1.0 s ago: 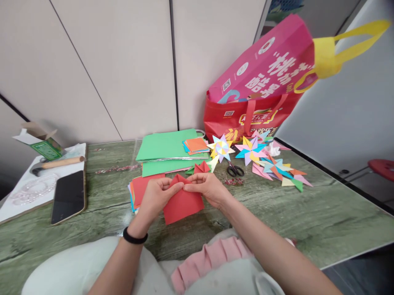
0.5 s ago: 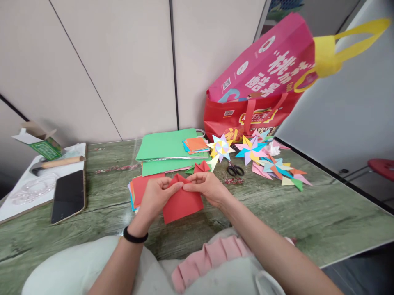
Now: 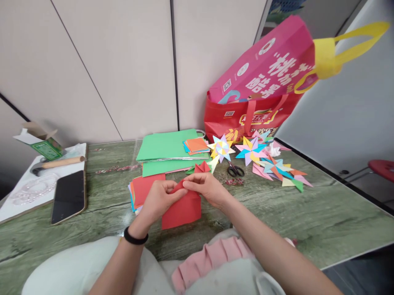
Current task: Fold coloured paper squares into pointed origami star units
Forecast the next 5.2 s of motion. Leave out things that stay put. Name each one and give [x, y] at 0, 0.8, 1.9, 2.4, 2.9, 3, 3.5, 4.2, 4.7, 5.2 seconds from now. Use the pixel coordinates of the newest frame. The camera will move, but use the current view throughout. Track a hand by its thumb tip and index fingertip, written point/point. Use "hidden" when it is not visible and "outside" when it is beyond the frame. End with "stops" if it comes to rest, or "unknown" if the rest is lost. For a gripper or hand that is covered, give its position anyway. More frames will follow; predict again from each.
partly folded red paper square: [182, 206] [183, 204] [183, 199] stops
left hand: [189, 189]/[181, 199] [187, 185]/[182, 194] [187, 184]/[182, 189] [186, 182]/[180, 191] [185, 182]/[174, 194] [184, 182]/[173, 194] [184, 182]/[170, 194] [187, 186]/[183, 191] stops

